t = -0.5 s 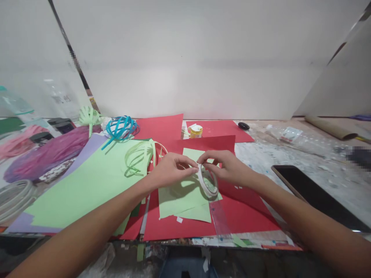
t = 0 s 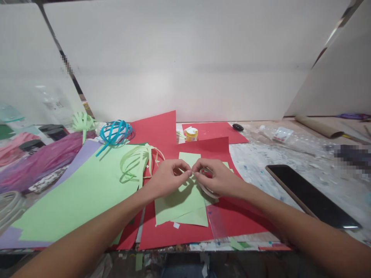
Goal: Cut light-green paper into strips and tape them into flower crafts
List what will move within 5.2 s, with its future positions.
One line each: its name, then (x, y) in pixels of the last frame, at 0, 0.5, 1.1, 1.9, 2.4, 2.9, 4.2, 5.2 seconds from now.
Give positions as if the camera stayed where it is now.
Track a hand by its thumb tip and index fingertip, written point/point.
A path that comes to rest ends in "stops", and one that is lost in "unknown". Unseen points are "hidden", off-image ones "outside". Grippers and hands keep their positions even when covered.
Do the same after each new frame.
light-green paper strip flower: (140, 160) (140, 160) (140, 160) (140, 160) (140, 160) (138, 163) (184, 173) (184, 174)
white tape roll: (208, 188) (212, 191) (223, 180) (222, 163) (222, 163) (222, 163) hidden hidden
left hand: (193, 173)/(191, 176) (192, 179)/(197, 180) (192, 163)/(186, 165) (193, 175)/(187, 177) (186, 171)/(184, 171) (152, 151)/(140, 153) (192, 159)/(188, 171) (192, 162)/(187, 172)
right hand: (197, 176)/(195, 177) (196, 173)/(197, 177) (211, 168)/(212, 171) (195, 177)/(200, 184) (199, 173)/(204, 176) (202, 162)/(204, 165) (195, 160)/(197, 163) (194, 161)/(196, 166)

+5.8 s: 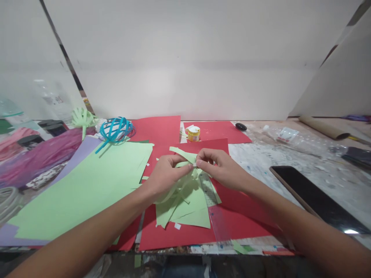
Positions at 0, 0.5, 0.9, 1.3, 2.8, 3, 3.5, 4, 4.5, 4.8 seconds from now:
light-green paper strip flower: (187, 176) (188, 181) (186, 183) (185, 184) (187, 175) (188, 173) (181, 171) (184, 179) stops
left hand: (194, 166)/(193, 169) (191, 170)/(192, 178) (192, 171)/(193, 177) (192, 172)/(194, 179) (194, 163)/(191, 172) (195, 161)/(193, 167) (185, 164)/(189, 164) (191, 174)/(180, 180) stops
right hand: (197, 161)/(200, 169) (204, 172)/(205, 175) (203, 171)/(204, 175) (201, 171)/(203, 173) (194, 164)/(197, 169) (195, 162)/(200, 169) (192, 170)/(190, 161) (194, 173)/(195, 176) (194, 177)/(197, 178) (194, 177)/(197, 177)

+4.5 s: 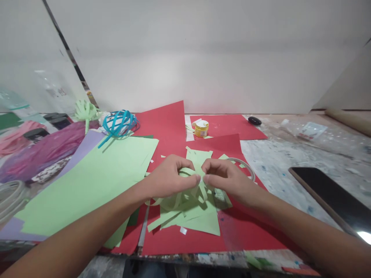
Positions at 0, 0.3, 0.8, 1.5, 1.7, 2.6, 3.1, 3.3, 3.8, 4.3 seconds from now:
light-green paper strip flower: (194, 188) (194, 187) (194, 183) (201, 160) (201, 159) stops
left hand: (200, 177)/(189, 184) (199, 176)/(188, 183) (199, 172)/(192, 179) (197, 163)/(201, 160) (196, 162)/(201, 160) (198, 167)/(202, 168) stops
right hand: (203, 178)/(206, 180) (203, 178)/(206, 179) (204, 177)/(207, 176) (205, 159)/(209, 164) (205, 159)/(207, 164) (204, 168)/(203, 172) (203, 168)/(201, 172) (203, 168)/(202, 173) (204, 169)/(204, 175) (204, 170)/(205, 176)

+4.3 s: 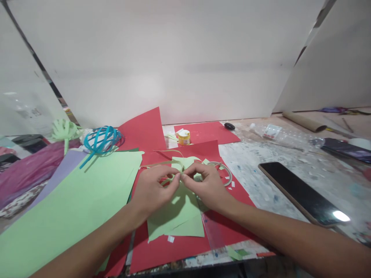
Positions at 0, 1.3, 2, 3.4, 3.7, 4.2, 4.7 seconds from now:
light-green paper strip flower: (183, 167) (181, 169) (181, 169) (182, 170) (181, 169) (180, 169) (175, 173)
left hand: (177, 175)/(181, 176) (178, 173)/(179, 174) (177, 173)/(179, 172) (178, 174)/(181, 174) (177, 174)/(180, 175) (174, 173)/(175, 176) (156, 161)/(162, 159)

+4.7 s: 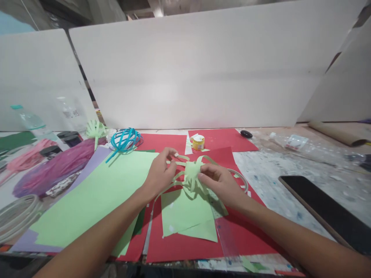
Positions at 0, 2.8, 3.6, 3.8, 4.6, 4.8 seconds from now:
light-green paper strip flower: (192, 175) (173, 182) (176, 183) (178, 181) (192, 184) (191, 183)
small yellow jar: (198, 142) hidden (215, 134) stops
light-green paper strip: hidden (201, 146) (196, 141) (206, 133) (223, 143) (214, 149)
left hand: (174, 162)/(180, 161) (173, 169)/(172, 173) (178, 173)/(177, 180) (178, 172)/(176, 179) (195, 173)/(191, 181) (194, 175)/(188, 184)

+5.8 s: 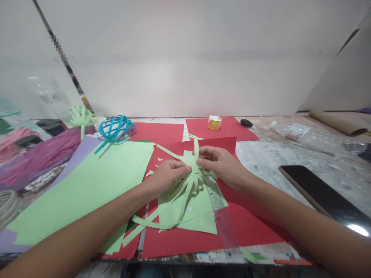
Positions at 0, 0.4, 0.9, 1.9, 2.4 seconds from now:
light-green paper strip: (197, 149) (197, 151) (196, 135) (195, 126) (196, 126)
right hand: (196, 161)/(196, 161) (197, 162)/(195, 163) (196, 163)/(192, 163) (194, 165)/(193, 165) (191, 168)/(200, 173)

